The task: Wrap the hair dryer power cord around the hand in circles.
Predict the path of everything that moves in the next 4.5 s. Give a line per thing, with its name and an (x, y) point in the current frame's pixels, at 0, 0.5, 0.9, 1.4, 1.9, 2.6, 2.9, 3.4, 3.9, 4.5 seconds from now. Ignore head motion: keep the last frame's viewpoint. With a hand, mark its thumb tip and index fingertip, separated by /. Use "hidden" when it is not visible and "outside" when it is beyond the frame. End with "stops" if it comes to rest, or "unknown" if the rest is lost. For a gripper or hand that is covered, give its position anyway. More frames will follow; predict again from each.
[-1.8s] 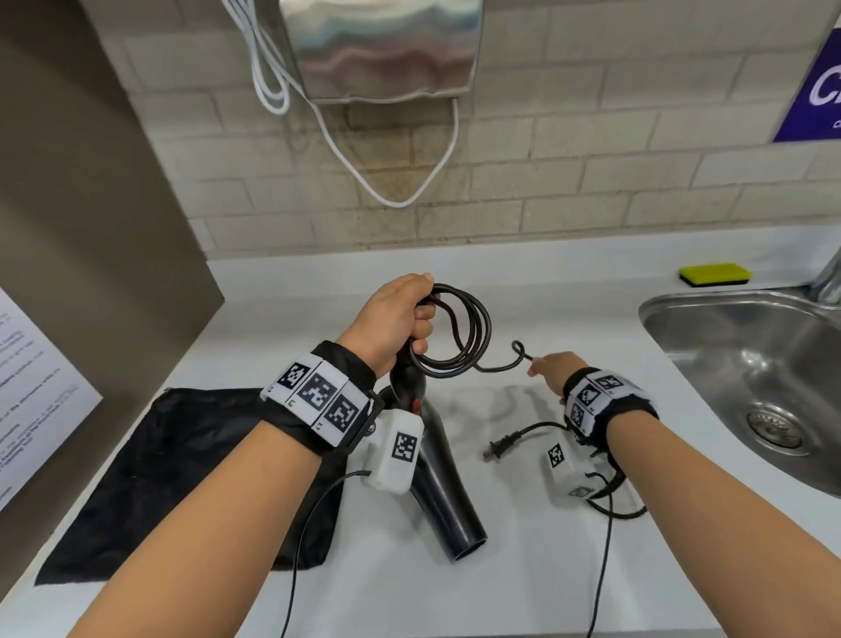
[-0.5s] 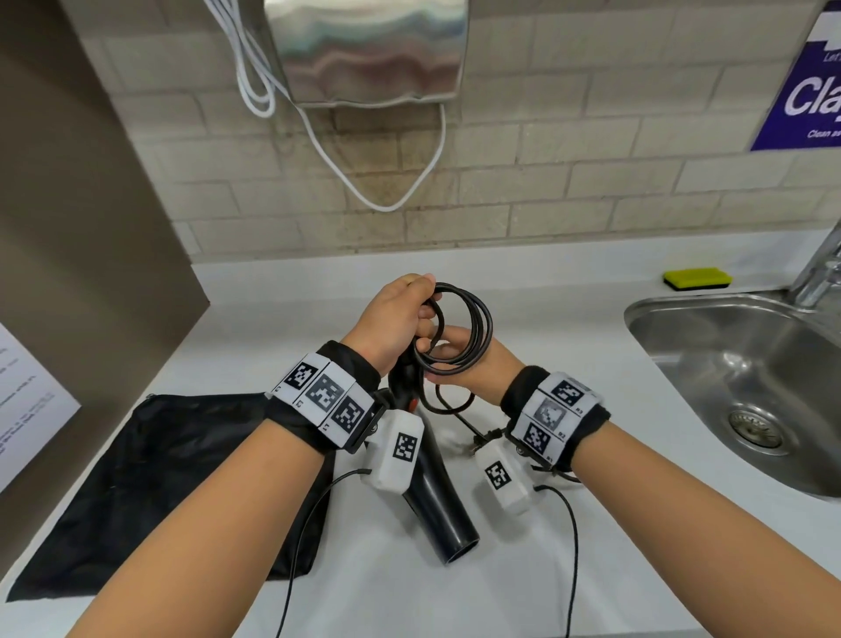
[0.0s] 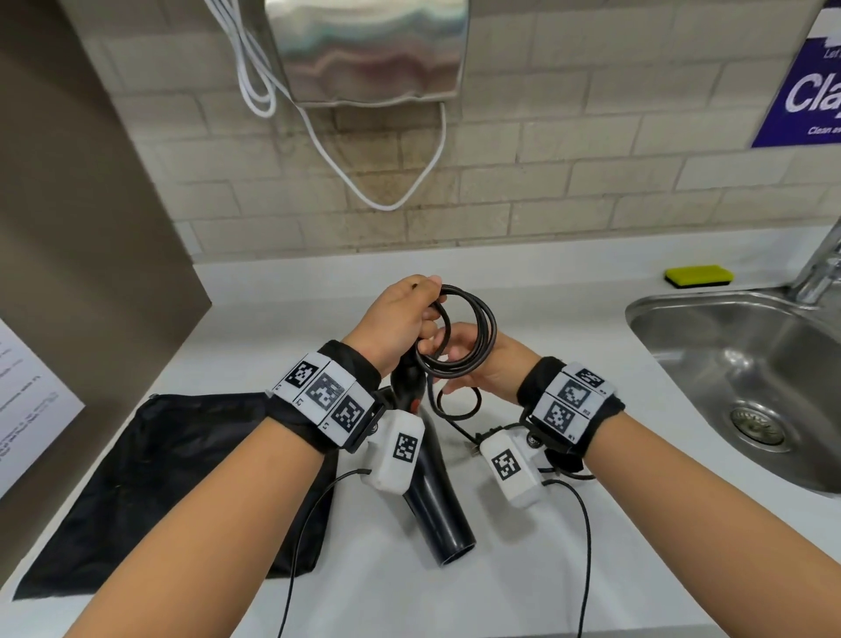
left hand: (435, 275)/(441, 299) (443, 292)/(455, 295) (460, 293)/(459, 304) (456, 277)/(459, 303) (436, 266)/(446, 292) (450, 275)/(449, 297) (450, 277)/(447, 299) (452, 277)/(453, 298) (460, 277)/(460, 294) (463, 281)/(469, 292)
right hand: (430, 357)/(422, 347) (462, 285)/(455, 298) (454, 252)/(444, 261) (464, 256)/(476, 293) (464, 322)/(450, 314) (519, 325)/(509, 319) (501, 426)/(489, 420) (509, 328)/(506, 314) (505, 315)/(482, 289) (500, 325)/(469, 310)

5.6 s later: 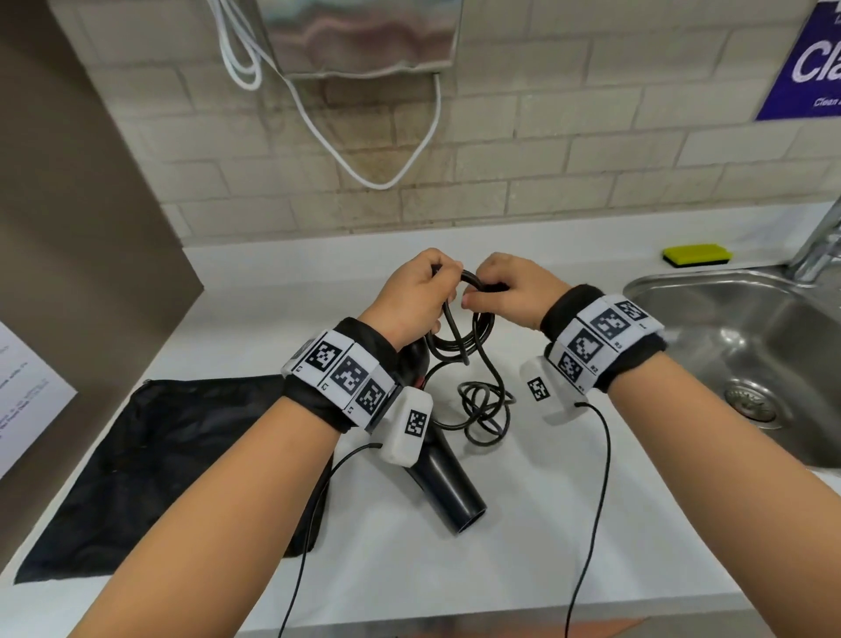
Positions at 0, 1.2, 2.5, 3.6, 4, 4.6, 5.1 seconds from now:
black power cord: (465, 339) (481, 301) (455, 312) (450, 324) (453, 321) (460, 314) (461, 321)
left hand: (454, 263)/(460, 277) (426, 249)/(433, 267) (403, 252)/(411, 271) (422, 254)/(431, 273) (426, 256)/(442, 270) (428, 250)/(447, 265) (441, 256)/(455, 268)
right hand: (466, 296)/(468, 303) (472, 316)/(479, 252) (518, 374)/(516, 376) (434, 279)/(448, 284) (444, 293)/(458, 287) (460, 279)/(481, 275) (464, 284)/(468, 281)

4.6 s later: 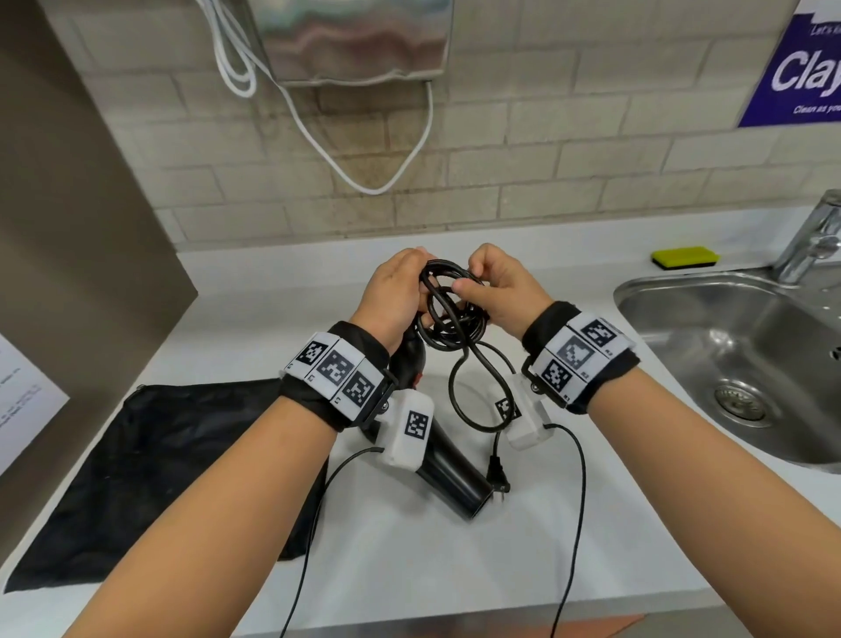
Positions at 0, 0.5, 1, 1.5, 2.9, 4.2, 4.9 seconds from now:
left hand: (421, 253)/(440, 267) (434, 259)/(448, 270) (424, 260)/(443, 268) (424, 262)/(445, 264) (409, 265)/(414, 279) (437, 266)/(436, 279) (454, 286)/(466, 268)
right hand: (453, 281)/(473, 277) (457, 286)/(460, 283) (453, 301)/(427, 319) (476, 291)/(480, 320) (508, 333)/(488, 324) (465, 329)/(455, 337) (479, 265)/(482, 281)

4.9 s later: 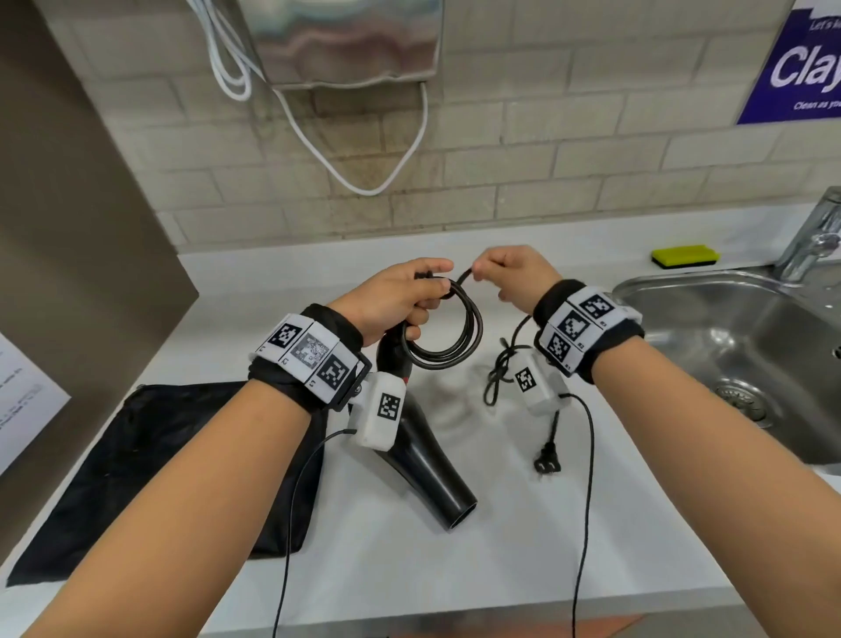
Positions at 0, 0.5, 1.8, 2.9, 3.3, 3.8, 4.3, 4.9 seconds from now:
black hair dryer: (415, 447) (419, 449) (423, 452) (407, 430) (400, 420) (415, 434) (427, 439) (415, 447)
black power cord: (451, 329) (458, 326) (460, 310) (428, 304) (415, 294) (439, 300) (458, 307) (469, 324)
left hand: (443, 286)/(455, 268) (450, 269)/(454, 288) (460, 265)/(468, 275) (393, 243)/(407, 260) (374, 237)/(384, 257) (409, 239)/(418, 259) (441, 244)/(447, 263) (468, 260)/(463, 282)
right hand: (470, 265)/(472, 281) (471, 255)/(468, 253) (463, 334)/(458, 308) (519, 334)/(508, 306) (553, 375)/(542, 361) (571, 416)/(566, 410) (503, 337)/(500, 342) (519, 346)/(532, 356)

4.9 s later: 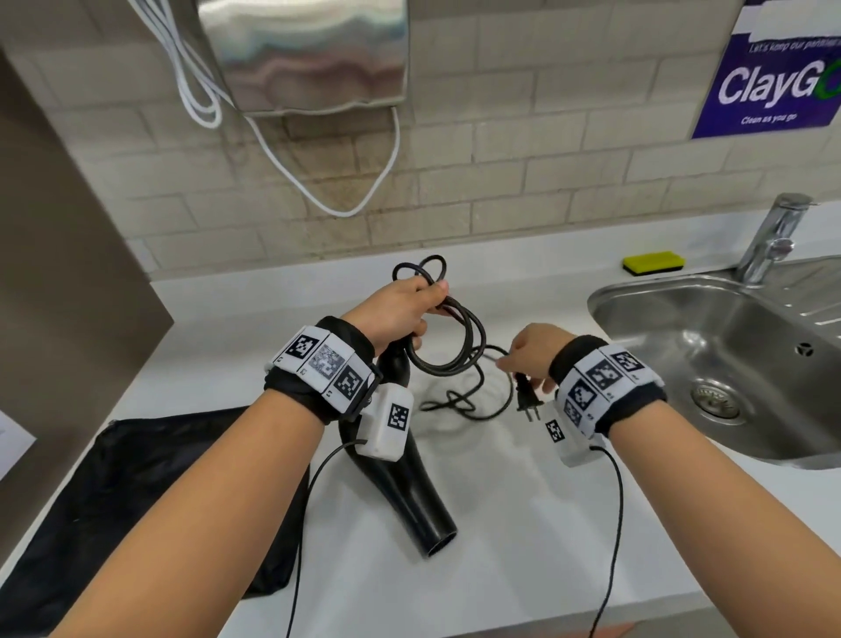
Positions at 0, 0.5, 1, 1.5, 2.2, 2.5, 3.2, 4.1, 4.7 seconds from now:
black hair dryer: (401, 471) (395, 474) (397, 478) (410, 482) (406, 482) (407, 483) (409, 481) (411, 490) (402, 479)
black power cord: (449, 342) (453, 355) (453, 349) (432, 329) (438, 349) (440, 347) (449, 347) (438, 342) (413, 346)
left hand: (445, 280)/(441, 301) (457, 297)/(455, 315) (438, 286)/(435, 309) (413, 275)/(417, 293) (417, 281)/(415, 293) (418, 283)/(418, 293) (421, 280)/(424, 288) (419, 292)/(423, 294) (375, 286)/(375, 292)
right hand: (499, 361)/(513, 370) (455, 291)/(445, 285) (459, 275)/(481, 293) (416, 337)/(418, 337) (527, 395)/(521, 393) (528, 414)/(526, 420) (479, 319)/(474, 308) (448, 323)/(437, 321) (520, 398)/(518, 395)

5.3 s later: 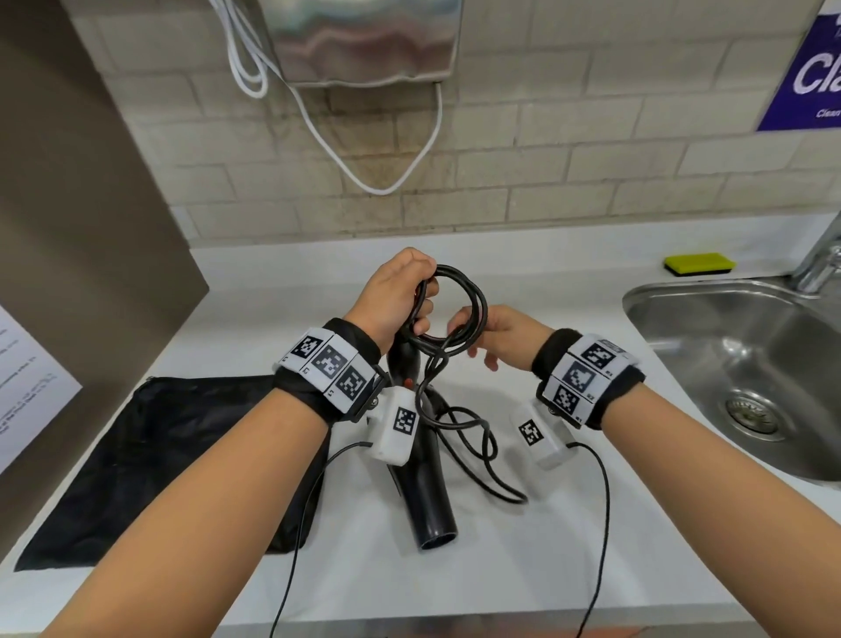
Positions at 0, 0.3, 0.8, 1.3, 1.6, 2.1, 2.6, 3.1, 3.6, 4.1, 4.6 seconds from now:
black hair dryer: (419, 460) (411, 455) (413, 454) (405, 455) (401, 449) (412, 454) (410, 453) (420, 455) (421, 455) (416, 463) (414, 462)
black power cord: (447, 329) (442, 330) (433, 332) (431, 331) (403, 332) (430, 330) (432, 325) (449, 325) (456, 325) (465, 336) (471, 342)
left hand: (426, 268)/(430, 275) (403, 270)/(399, 280) (398, 264)/(396, 276) (401, 271)/(392, 288) (370, 269)/(368, 287) (404, 262)/(404, 282) (400, 267)/(396, 286) (427, 265)/(423, 283) (434, 273)/(432, 279) (447, 284)/(450, 288) (472, 284)/(476, 299)
right hand: (469, 337)/(447, 332) (552, 358)/(547, 360) (464, 332)/(439, 300) (523, 324)/(514, 332) (567, 376)/(562, 373) (424, 354)/(394, 340) (540, 354)/(537, 359) (454, 354)/(438, 339) (496, 344)/(454, 320) (485, 277)/(482, 287) (478, 223)/(464, 229)

